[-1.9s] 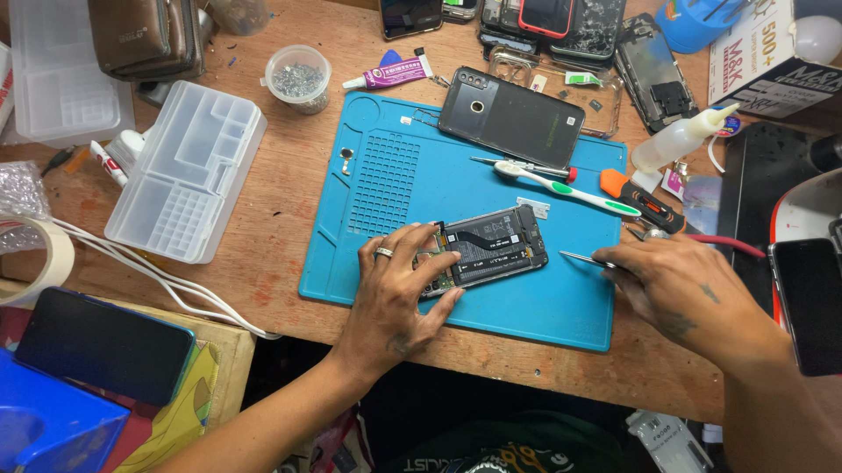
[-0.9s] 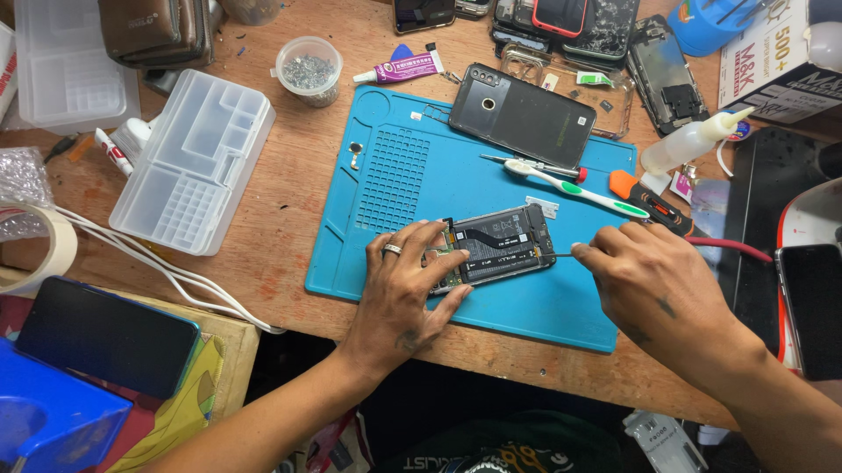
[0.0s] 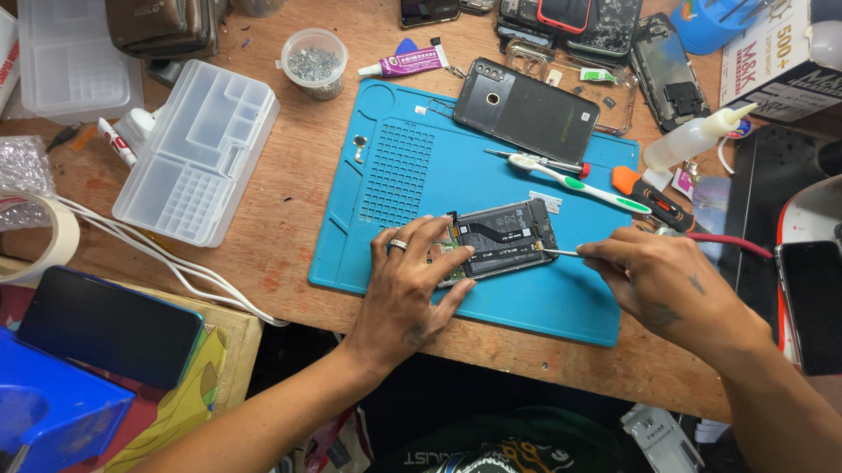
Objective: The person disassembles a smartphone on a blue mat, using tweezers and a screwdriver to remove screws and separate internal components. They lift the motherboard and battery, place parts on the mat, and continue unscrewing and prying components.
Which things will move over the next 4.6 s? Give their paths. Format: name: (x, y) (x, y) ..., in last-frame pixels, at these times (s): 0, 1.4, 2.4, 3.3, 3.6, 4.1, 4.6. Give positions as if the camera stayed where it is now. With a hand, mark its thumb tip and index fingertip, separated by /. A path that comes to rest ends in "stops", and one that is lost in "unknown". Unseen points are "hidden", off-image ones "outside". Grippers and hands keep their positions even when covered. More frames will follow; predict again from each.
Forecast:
opened smartphone with exposed battery: (489, 243) (482, 244) (463, 251) (486, 234) (486, 232) (486, 231) (482, 239)
metal tweezers: (568, 254) (617, 246) stops
black flex ribbon cable: (503, 254) (486, 269) (416, 144) (394, 177) stops
left hand: (471, 288)/(466, 254) (471, 287)/(463, 267) (430, 261)/(423, 255) (431, 254)/(424, 251) (427, 256)/(424, 251) (430, 256)/(426, 252) (437, 263)/(423, 251)
right hand: (585, 268)/(577, 251) (515, 277)/(507, 264) (435, 174)/(435, 170) outside outside outside (553, 15)/outside

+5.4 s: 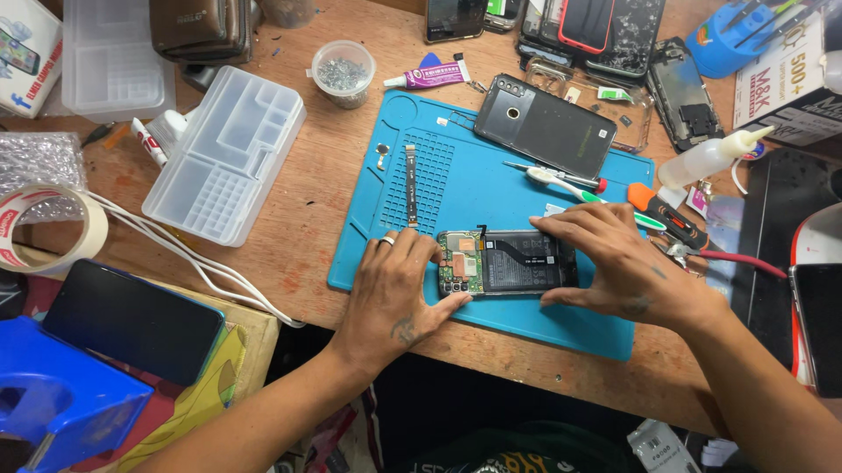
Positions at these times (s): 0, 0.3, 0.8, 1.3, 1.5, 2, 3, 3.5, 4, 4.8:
opened smartphone with exposed battery: (507, 263) (508, 265) (508, 279) (505, 282) (494, 297) stops
left hand: (466, 303)/(435, 263) (467, 305)/(440, 261) (463, 294)/(440, 252) (457, 282)/(441, 277) (460, 288)/(450, 260) (484, 322)/(452, 253) (484, 322)/(454, 253) (486, 324)/(455, 253) (479, 313)/(467, 257) (506, 388)/(512, 342)
right hand: (548, 311)/(535, 220) (561, 313)/(556, 223) (542, 310)/(548, 257) (525, 336)/(540, 267) (526, 350)/(519, 291) (513, 263)/(514, 256) (495, 251)/(511, 261) (493, 247)/(516, 258) (531, 308)/(535, 293) (547, 243)/(531, 207)

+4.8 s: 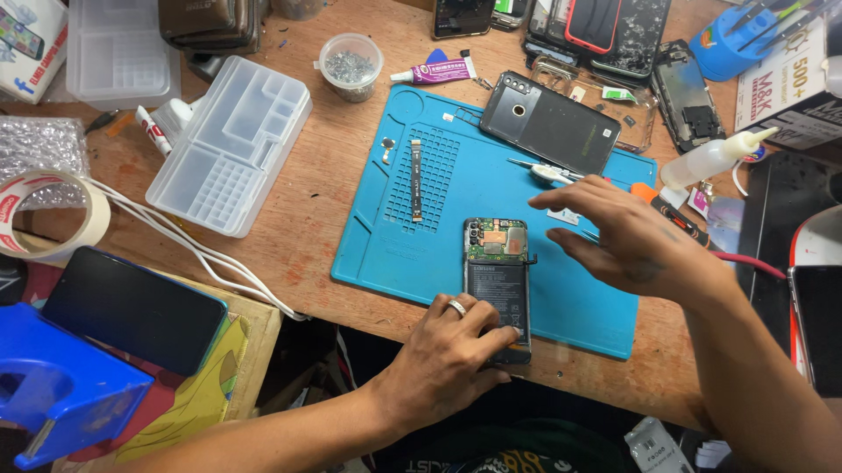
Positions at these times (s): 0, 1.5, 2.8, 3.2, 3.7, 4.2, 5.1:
opened smartphone with exposed battery: (497, 288) (495, 266) stops
black phone back cover: (549, 125) (549, 125) (549, 125) (546, 130) (549, 140) (562, 110) (567, 117)
left hand: (506, 384)/(513, 338) (468, 324)/(453, 277) (468, 323)/(445, 286) stops
right hand: (549, 240)/(534, 204) (628, 269)/(643, 251) (608, 178)/(613, 159) (570, 183)/(565, 122) (581, 156)/(590, 119) (611, 95)/(613, 90) (610, 107)/(614, 101)

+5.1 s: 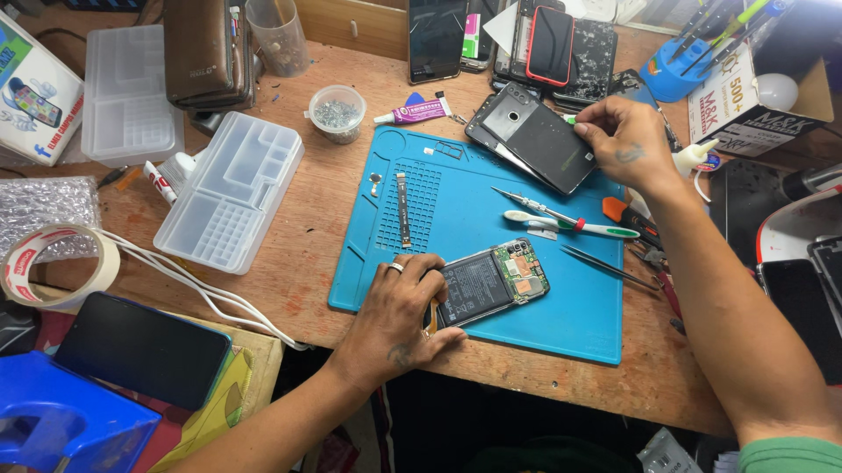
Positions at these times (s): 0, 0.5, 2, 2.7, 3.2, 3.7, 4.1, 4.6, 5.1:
black phone back cover: (541, 139) (530, 133) (560, 138) stops
precision screwdriver with red cap: (541, 209) (541, 209) (554, 207) (594, 239) (591, 270) (587, 274) (588, 285) stops
left hand: (464, 343)/(440, 306) (463, 344)/(441, 308) (468, 336)/(447, 299) (472, 331)/(449, 295) stops
right hand: (579, 127)/(582, 121) (535, 180)/(563, 117) (579, 230)/(588, 209) (577, 257)/(606, 203) (566, 289)/(603, 238) (568, 291)/(596, 243) (561, 300)/(601, 264) (578, 314)/(603, 265) (590, 310)/(594, 283)

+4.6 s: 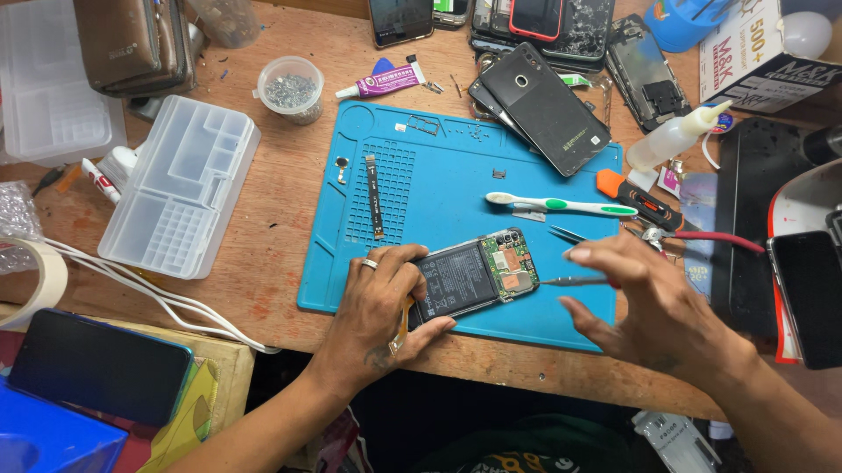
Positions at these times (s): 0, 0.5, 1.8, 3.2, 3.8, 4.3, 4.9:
precision screwdriver with red cap: (576, 281) (560, 292) (572, 296) (504, 184) (461, 172) (479, 168) (431, 31)
right hand: (565, 307)/(590, 257) (577, 304)/(581, 275) (563, 304)/(572, 270) (510, 181)/(495, 149) (490, 175)/(466, 138) (484, 168)/(465, 126) (448, 42)/(447, 31)

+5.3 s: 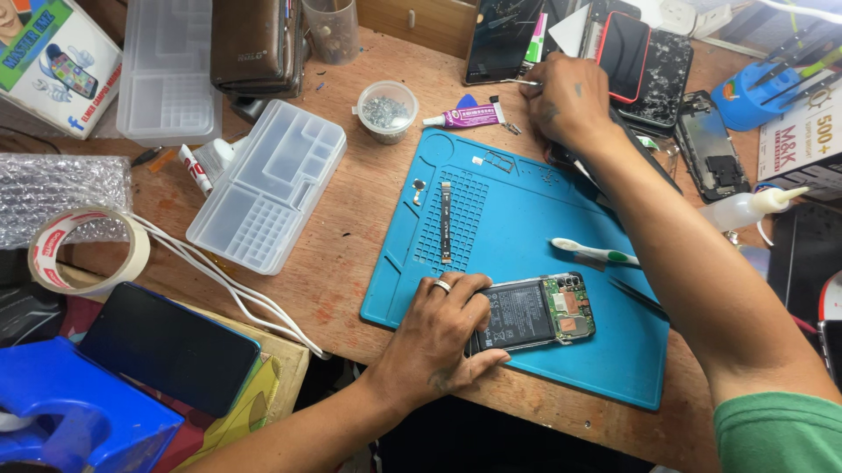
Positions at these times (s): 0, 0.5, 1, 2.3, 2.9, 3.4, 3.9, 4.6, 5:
opened smartphone with exposed battery: (529, 313) (530, 315) (532, 318) (524, 324) (524, 328) (523, 329) (525, 328) (528, 325) (522, 316)
metal tweezers: (641, 297) (641, 297) (641, 297) (641, 297) (641, 297) hidden hidden (658, 290) (673, 295)
precision screwdriver with red cap: (525, 83) (541, 151) (606, 185) (686, 308) stops
left hand: (505, 368)/(478, 333) (505, 367)/(478, 332) (507, 370)/(480, 335) (516, 383)/(488, 328) (520, 394)/(491, 334) (522, 394)/(492, 336) (522, 396)/(492, 332) (505, 376)/(495, 317) (505, 373)/(499, 302)
right hand: (529, 90)/(529, 79) (547, 163)/(542, 151) (587, 181)/(586, 177) (597, 306)/(602, 295) (575, 315)/(575, 294) (564, 307)/(562, 279) (548, 318)/(552, 271) (664, 316)/(676, 304) (661, 309)/(674, 301)

